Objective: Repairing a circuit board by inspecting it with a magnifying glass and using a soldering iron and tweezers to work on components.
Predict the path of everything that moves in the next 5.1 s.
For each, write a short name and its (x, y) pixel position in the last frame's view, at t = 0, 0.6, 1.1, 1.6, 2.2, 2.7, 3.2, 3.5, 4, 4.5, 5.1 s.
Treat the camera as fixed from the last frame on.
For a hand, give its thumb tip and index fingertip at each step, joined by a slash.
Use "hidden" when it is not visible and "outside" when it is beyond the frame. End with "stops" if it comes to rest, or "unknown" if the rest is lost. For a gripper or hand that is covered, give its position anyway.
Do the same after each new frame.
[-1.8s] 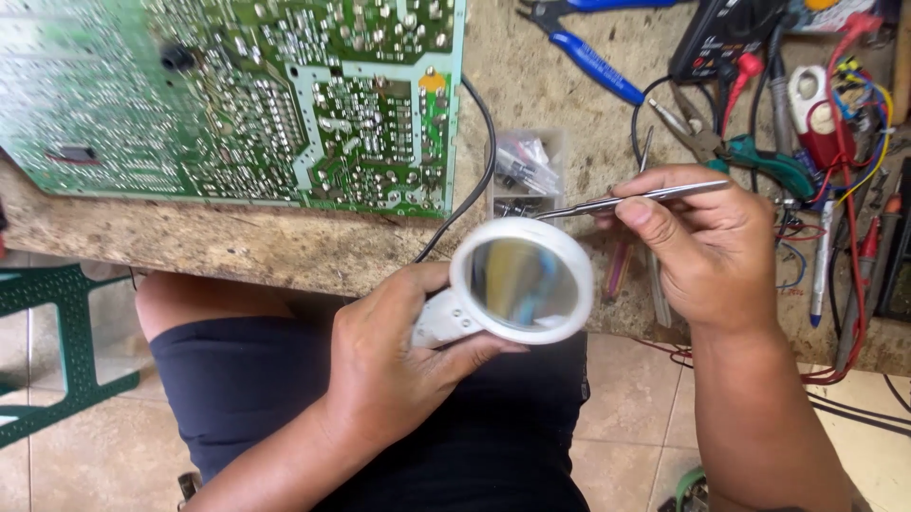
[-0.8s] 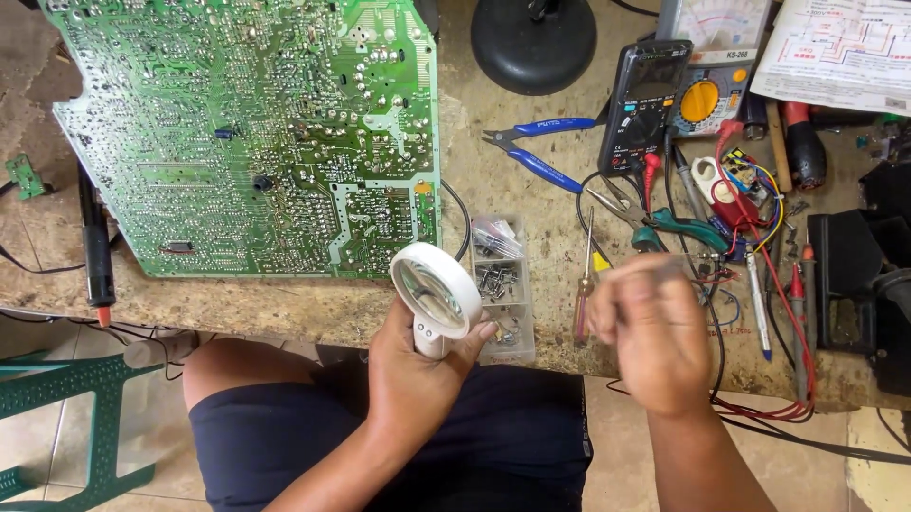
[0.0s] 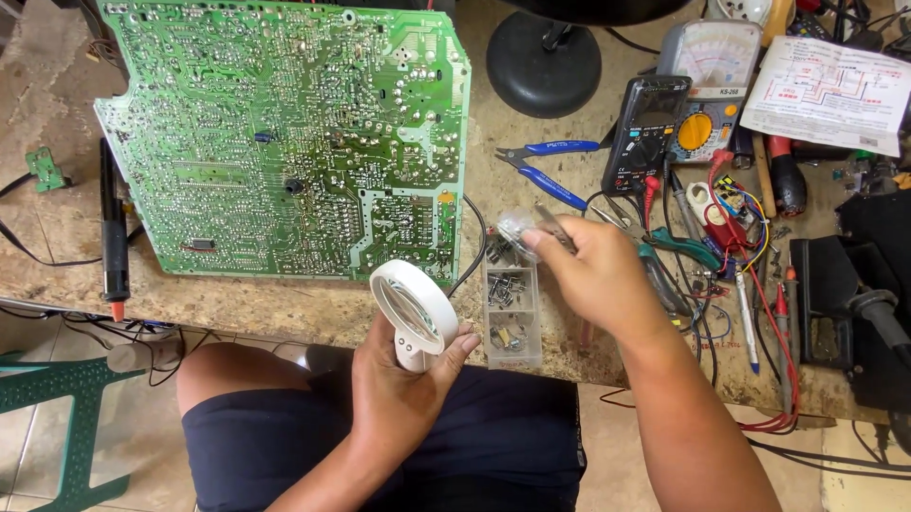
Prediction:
white handheld magnifying glass: (413, 314) (412, 312) (418, 314) (413, 315) (420, 310) (414, 306) (441, 318) (410, 298) (428, 297) (460, 312) (621, 345)
metal tweezers: (558, 232) (599, 223) (511, 245) (554, 217) (581, 219) (582, 221) (527, 313) (539, 304) (609, 224) (603, 250) (603, 250)
small clear plastic bag of components: (515, 229) (556, 215) stops
bunch of diodes on white paper tape: hidden hidden hidden (526, 211) (540, 241) (543, 242) (543, 232) stops
left hand: (472, 343)/(438, 320) (470, 341)/(435, 308) (473, 340)/(440, 317) (468, 343)/(434, 313) (473, 337)/(439, 304) (469, 336)/(434, 309) (477, 346)/(449, 313) (477, 332)/(445, 309) (480, 326)/(449, 291) (487, 350)/(457, 303) (489, 342)/(483, 331)
right hand: (529, 237)/(522, 248) (567, 218)/(560, 231) (493, 255)/(516, 259) (521, 224)/(517, 232) (548, 230)/(543, 235) (551, 225)/(556, 223) (488, 325)/(487, 326) (495, 309)/(492, 320) (583, 260)/(594, 213) (490, 371)/(486, 320) (569, 367)/(544, 319)

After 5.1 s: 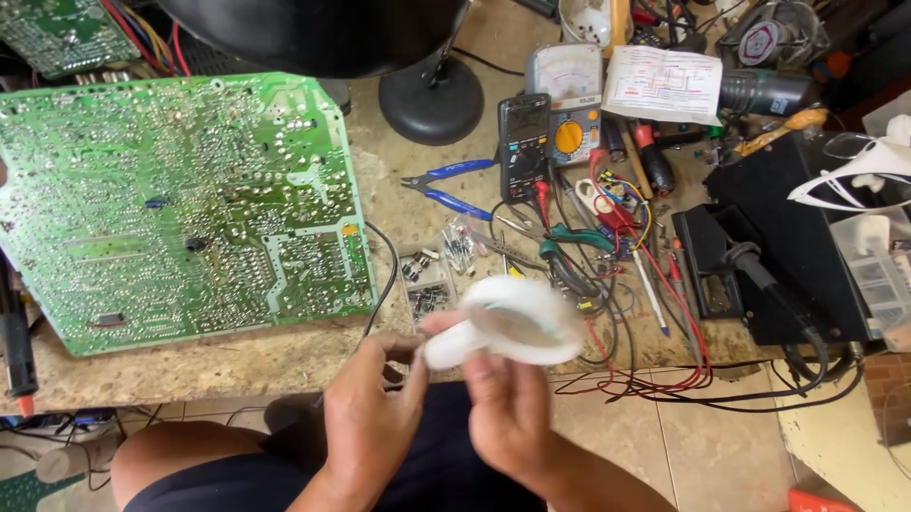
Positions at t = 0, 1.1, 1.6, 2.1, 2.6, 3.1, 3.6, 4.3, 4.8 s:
white handheld magnifying glass: (505, 327) hidden (530, 272) (497, 290) stops
red and white folding loupe: (602, 206) (602, 206) (602, 206) (602, 206) (598, 191) (680, 179) (492, 349) (496, 325) (466, 333)
tiny diode with wire leads: hidden (382, 323) hidden hidden hidden hidden (436, 351) (424, 348) (387, 316)
left hand: (418, 356)/(410, 346) (383, 338)/(316, 345) (357, 334)/(325, 335) (372, 330)/(353, 321) (387, 309)/(368, 305) (391, 333)/(377, 332) (432, 364)/(419, 363) (419, 355)/(388, 345) (384, 325)/(347, 329)

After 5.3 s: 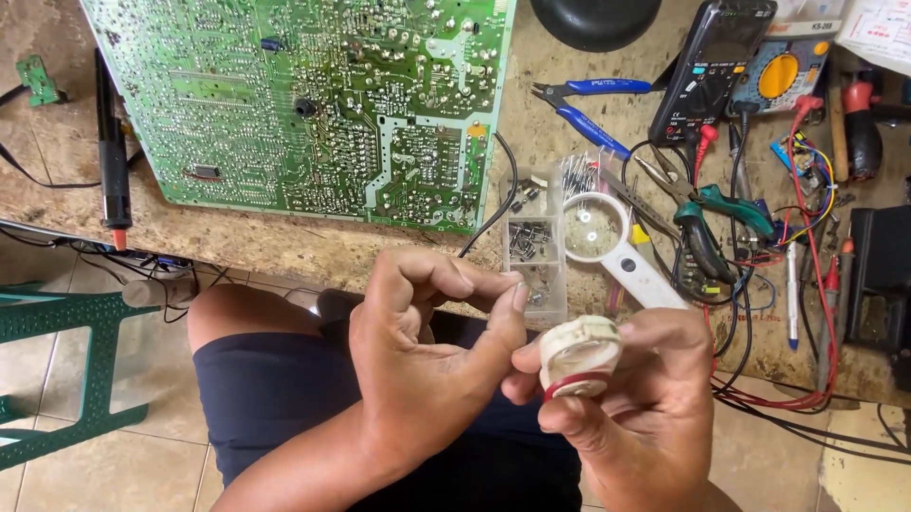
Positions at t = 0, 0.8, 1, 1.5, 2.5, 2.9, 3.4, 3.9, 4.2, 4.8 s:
red and white folding loupe: (581, 358) (587, 366) (588, 367) (576, 371) (578, 90) (595, 126) (595, 144) (604, 164) (628, 145) (654, 142)
tiny diode with wire leads: (527, 283) (537, 325) (535, 322) (525, 320) (549, 145) (558, 81) (562, 86) (570, 89) (564, 88) (504, 185)
left hand: (520, 293)/(457, 293) (531, 347)/(447, 348) (525, 345)/(440, 349) (517, 346)/(426, 351) (530, 86)/(462, 116) (546, 110)/(484, 134) (547, 112)/(488, 135) (557, 115)/(488, 134) (550, 114)/(485, 131) (493, 202)/(461, 216)
right hand: (558, 421)/(626, 347) (574, 422)/(650, 360) (576, 425)/(656, 360) (568, 429)/(645, 356) (581, 168)/(608, 106) (586, 197)/(625, 135) (593, 209)/(631, 149) (594, 225)/(646, 165) (630, 209)/(678, 140) (623, 173)/(630, 149)

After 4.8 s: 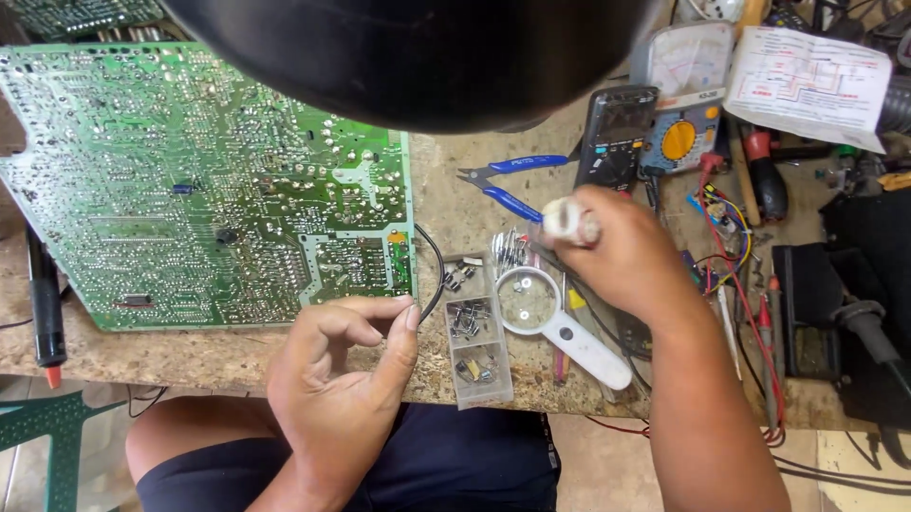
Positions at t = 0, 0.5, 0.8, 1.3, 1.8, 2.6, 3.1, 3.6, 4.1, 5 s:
red and white folding loupe: (569, 223) (534, 255) (545, 247) (552, 238) (546, 251) (552, 261) (536, 268) (572, 237) (656, 258) (524, 395)
bunch of diodes on white paper tape: (507, 253) (507, 253) (507, 252) (512, 254) (509, 255) (512, 257) (508, 258) (533, 247) (533, 234) (436, 333)
tiny diode with wire leads: (417, 302) (434, 313) (440, 314) (456, 327) hidden hidden hidden hidden hidden hidden
left hand: (410, 317)/(376, 341) (426, 327)/(398, 350) (433, 328)/(408, 350) (449, 337)/(426, 364) (425, 365)/(409, 383) (405, 374)/(411, 361) (407, 382)/(411, 371) (407, 389)/(409, 378) (434, 387)/(432, 376) (460, 364)/(444, 368)
right hand: (549, 249)/(553, 225) (561, 256)/(522, 247) (556, 246)/(524, 237) (565, 250)/(540, 231) (557, 268)/(518, 231) (573, 265)/(531, 247) (574, 264)/(545, 254) (577, 262)/(583, 245) (568, 261)/(611, 270) (486, 432)/(512, 371)

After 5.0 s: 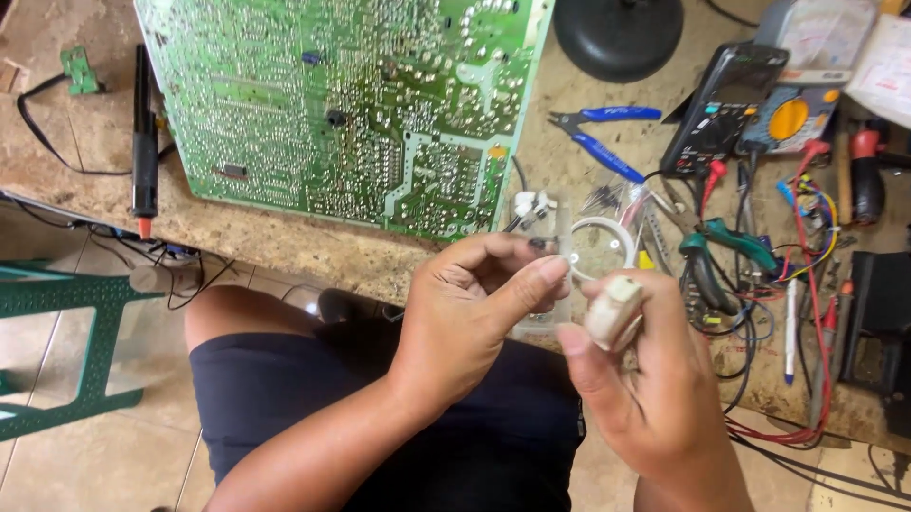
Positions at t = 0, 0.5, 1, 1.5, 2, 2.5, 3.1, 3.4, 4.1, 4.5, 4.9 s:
red and white folding loupe: (615, 313) (622, 379) (617, 372) (616, 373) (611, 370) (609, 370) (607, 370) (600, 369) (594, 369) stops
bunch of diodes on white paper tape: (538, 239) (546, 281) (542, 286) (544, 286) (550, 279) (545, 278) stops
left hand: (559, 271)/(540, 274) (569, 328)/(547, 324) (564, 335)/(556, 316) (566, 335)/(552, 335) (554, 321)/(567, 314) (543, 320)/(558, 308) (548, 329)/(538, 307) (547, 325)/(534, 299) (543, 330)/(529, 300) (545, 331)/(532, 301) (546, 328)/(543, 312)
right hand: (573, 339)/(603, 291) (555, 385)/(614, 312) (556, 372)/(608, 320) (557, 371)/(604, 326) (550, 371)/(600, 322) (550, 372)/(604, 321) (545, 368)/(604, 320) (539, 371)/(598, 324) (534, 373)/(589, 327) stops

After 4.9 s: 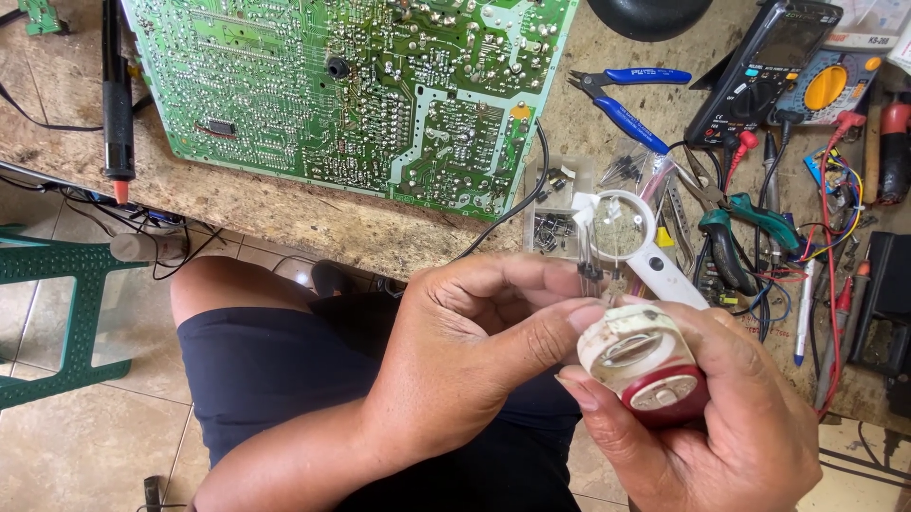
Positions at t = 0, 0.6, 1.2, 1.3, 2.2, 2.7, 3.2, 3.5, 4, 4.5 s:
red and white folding loupe: (642, 366) (643, 361) (655, 371) (658, 371) (624, 438) (688, 173) (724, 225) (693, 272) (745, 314) (464, 349)
bunch of diodes on white paper tape: (589, 267) (593, 266) (572, 347) (574, 348) (572, 359) (647, 156) stops
left hand: (595, 317)/(587, 298) (593, 315)/(585, 298) (552, 352)/(550, 349) (546, 350)/(549, 353) (541, 360)/(525, 349) (563, 330)/(556, 305) (553, 333)/(550, 312) (547, 328)/(548, 308) (550, 333)/(547, 306) (475, 380)/(481, 363)
right hand: (578, 366)/(639, 311) (580, 367)/(650, 303) (567, 373)/(621, 369) (568, 369)/(622, 368) (559, 373)/(603, 400) (652, 180)/(669, 168) (662, 225)/(697, 218) (641, 279)/(683, 255) (694, 329)/(731, 298) (480, 428)/(507, 355)

